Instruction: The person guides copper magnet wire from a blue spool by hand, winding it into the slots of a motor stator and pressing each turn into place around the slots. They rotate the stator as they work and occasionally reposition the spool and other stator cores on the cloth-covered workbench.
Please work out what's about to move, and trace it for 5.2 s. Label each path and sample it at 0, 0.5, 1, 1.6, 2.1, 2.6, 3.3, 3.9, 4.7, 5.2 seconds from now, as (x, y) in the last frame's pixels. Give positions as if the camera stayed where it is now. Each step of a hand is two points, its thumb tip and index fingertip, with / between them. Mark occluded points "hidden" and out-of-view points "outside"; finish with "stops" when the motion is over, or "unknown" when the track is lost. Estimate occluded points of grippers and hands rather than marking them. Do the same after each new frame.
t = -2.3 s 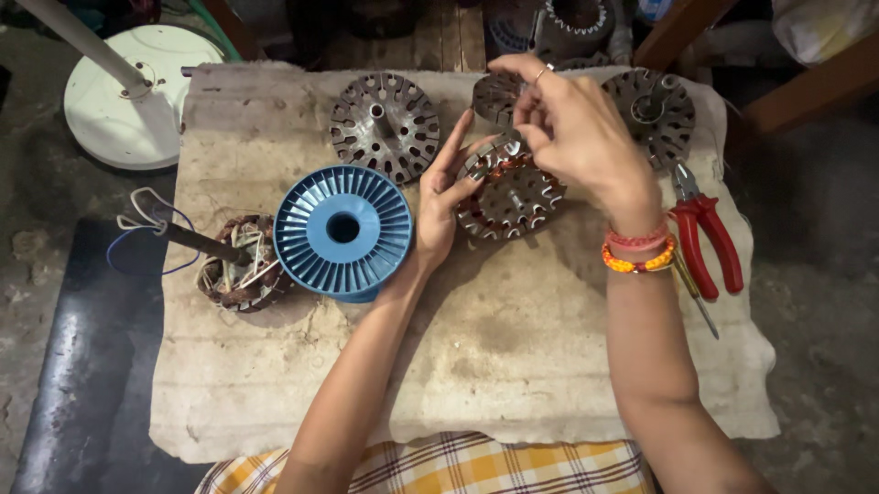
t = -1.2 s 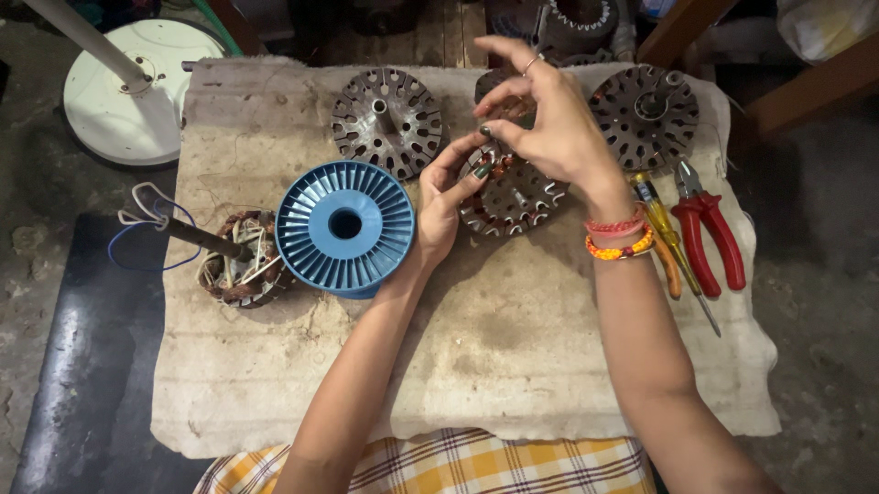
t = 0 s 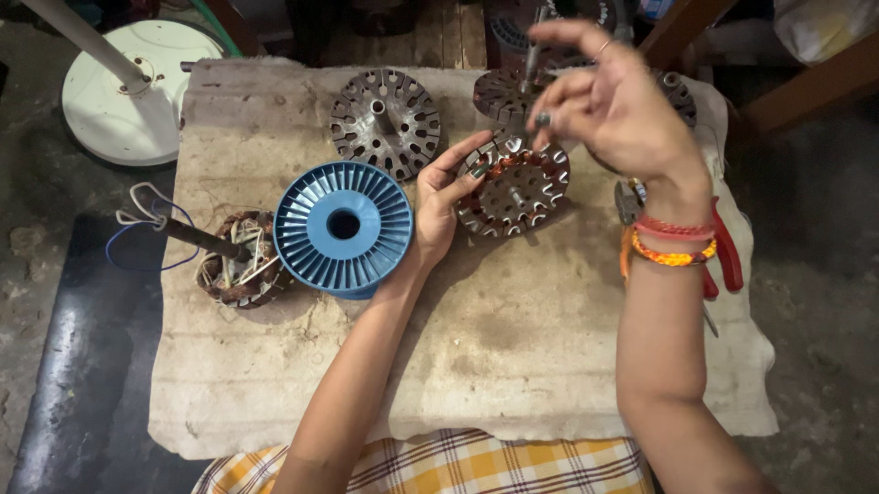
partly wound stator with copper coils: (512, 185) (512, 197) (488, 160) (478, 156) (477, 154) (475, 156) (462, 150) (453, 148) stops
left hand: (481, 183)/(488, 135) (477, 187)/(485, 139) (454, 154)/(462, 108) (444, 146)/(446, 92) (445, 146)/(443, 100) (443, 146)/(439, 114) (427, 146)/(436, 94) (419, 141)/(426, 92) stops
right hand: (549, 117)/(535, 36) (557, 133)/(543, 48) (496, 114)/(465, 50) (462, 75)/(435, 13) (447, 73)/(411, 14) (445, 74)/(406, 20) (500, 108)/(451, 54) (458, 128)/(415, 30) (453, 75)/(412, 13) (443, 51)/outside

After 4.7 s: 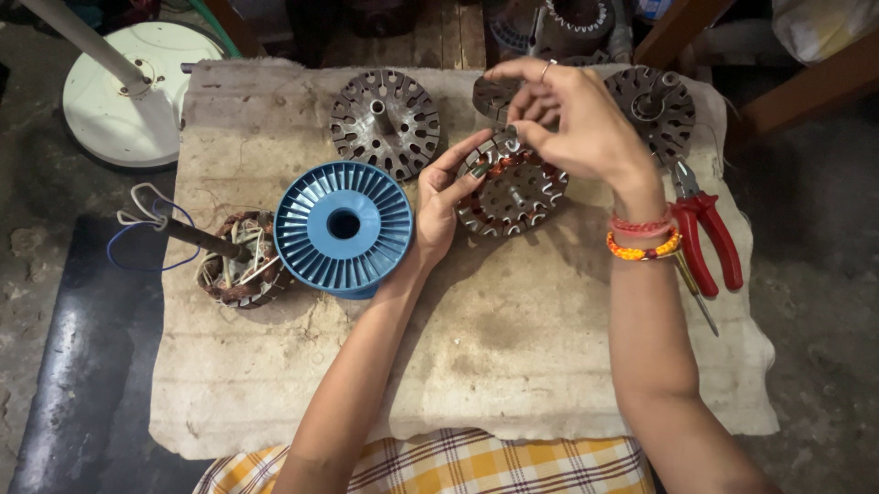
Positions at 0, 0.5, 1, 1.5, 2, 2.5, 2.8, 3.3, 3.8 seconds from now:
partly wound stator with copper coils: (512, 184) (515, 183) (512, 186) (509, 185) (509, 181) (510, 177) (509, 173) (533, 206) (529, 232)
left hand: (479, 181)/(487, 134) (485, 179)/(488, 129) (482, 180)/(480, 140) (476, 183)/(480, 133) (478, 173)/(487, 127) (480, 172)/(479, 115) (477, 172)/(464, 108) (458, 181)/(457, 145) (443, 198)/(450, 179)
right hand: (522, 124)/(491, 73) (511, 101)/(497, 46) (489, 113)/(470, 56) (530, 76)/(515, 16) (525, 44)/outside (494, 110)/(490, 25) (512, 143)/(495, 63) (578, 174)/(553, 96) (511, 200)/(496, 83)

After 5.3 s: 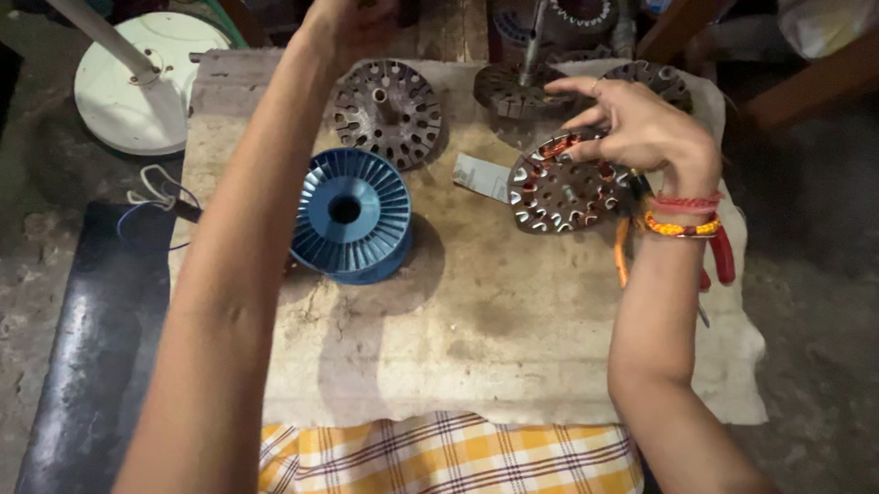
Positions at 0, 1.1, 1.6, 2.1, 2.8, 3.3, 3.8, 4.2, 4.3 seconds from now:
partly wound stator with copper coils: (567, 181) (571, 179) (574, 177) (564, 183) (492, 154) stops
blue spool of copper wire: (347, 215) (347, 215) (347, 215) (347, 215) (351, 211) (437, 124) (397, 183) (356, 178) (336, 168)
left hand: outside (440, 38)/(411, 26) outside (512, 237)/(512, 209) (492, 274)/(496, 234) (430, 334)/(423, 280) (426, 251)/(362, 177) (322, 192)/(363, 170) (275, 188)/(352, 162)
right hand: (571, 158)/(551, 84) (568, 160)/(545, 84) (572, 159)/(549, 84) (551, 148)/(544, 77) (392, 192)/(414, 135) (526, 124)/(538, 89) (491, 133)/(504, 89) (485, 109)/(461, 71) (440, 125)/(396, 121)

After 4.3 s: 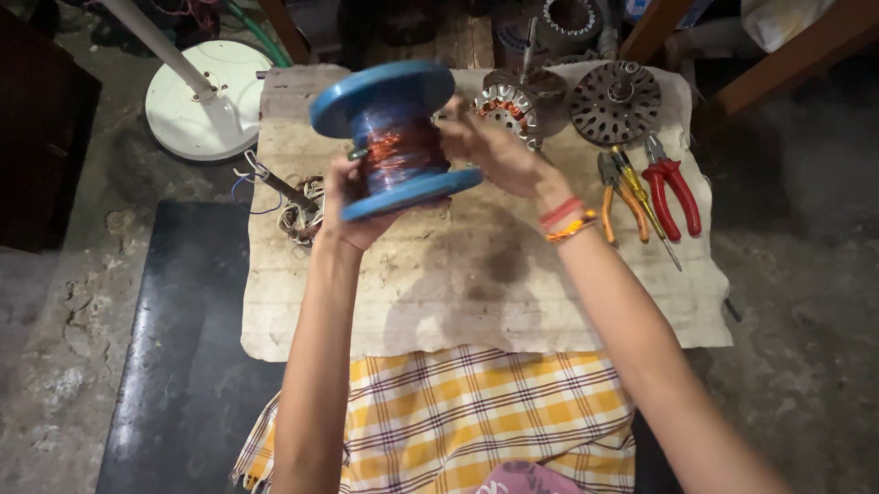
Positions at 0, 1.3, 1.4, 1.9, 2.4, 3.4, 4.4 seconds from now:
blue spool of copper wire: (396, 141) (387, 186) (398, 191) (365, 140) (434, 165) (388, 152) (396, 171)
left hand: (351, 159)/(399, 143) (363, 201)/(382, 179) (384, 215)/(388, 179) (388, 155)/(355, 137) (394, 162)/(429, 161) (376, 155)/(400, 141) (410, 198)/(382, 176)
right hand: (463, 113)/(430, 113) (482, 146)/(462, 129) (490, 144)/(467, 107) (453, 211)/(464, 142) (474, 201)/(506, 126) (445, 217)/(474, 169) (461, 213)/(484, 156)

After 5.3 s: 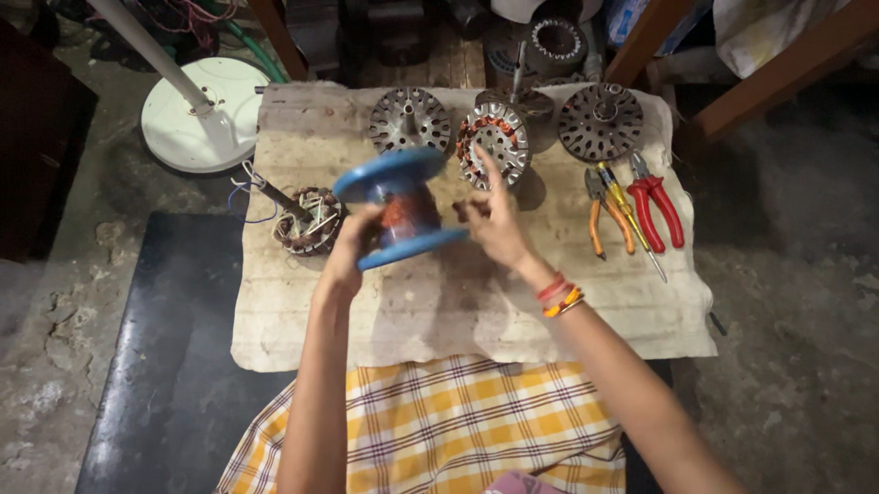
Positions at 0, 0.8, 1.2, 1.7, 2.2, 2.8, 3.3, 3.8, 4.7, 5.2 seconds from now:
blue spool of copper wire: (400, 209) (355, 182) (365, 188) (402, 220) (396, 196) (365, 172) (392, 180) (373, 169) (399, 215) (377, 194)
left hand: (374, 203)/(388, 197) (353, 195)/(347, 185) (330, 194)/(365, 175) (384, 217)/(394, 215) (414, 220)/(374, 195) (387, 191)/(350, 185) (379, 191)/(390, 185) (339, 178)/(376, 154) (412, 229)/(395, 203) (402, 204)/(378, 199)
right hand: (468, 207)/(485, 144) (428, 258)/(446, 198) (443, 246)/(462, 188) (465, 213)/(469, 158) (443, 231)/(461, 170) (444, 248)/(470, 194) (440, 260)/(468, 206) (464, 247)/(487, 189) (466, 216)/(485, 152) (437, 237)/(447, 176)

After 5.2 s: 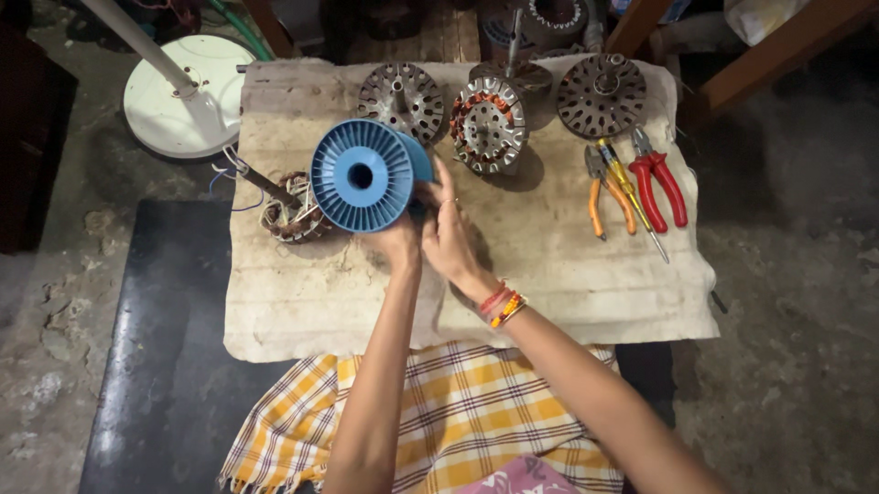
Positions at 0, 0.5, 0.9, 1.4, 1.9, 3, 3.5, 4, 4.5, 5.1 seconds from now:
partly wound stator with copper coils: (488, 125) (488, 125) (488, 125) (488, 125) (523, 139) (499, 138) (509, 134) (507, 131) stops
blue spool of copper wire: (369, 176) (384, 163) stops
left hand: (397, 186)/(372, 181) (411, 180)/(385, 171) (417, 179)/(384, 159) (473, 262)/(434, 210) (484, 142)/(481, 129) (481, 143)/(474, 140) (481, 143)/(475, 137) (493, 159)/(479, 130) (498, 153)/(495, 121) (496, 153)/(495, 123)
right hand: (433, 220)/(442, 156) (434, 235)/(447, 170) (492, 126)/(494, 74) (516, 93)/(534, 64) (573, 100)/(600, 70) (514, 109)/(493, 72) (504, 125)/(473, 84) (497, 101)/(480, 63) (499, 97)/(481, 57) (507, 127)/(494, 63)

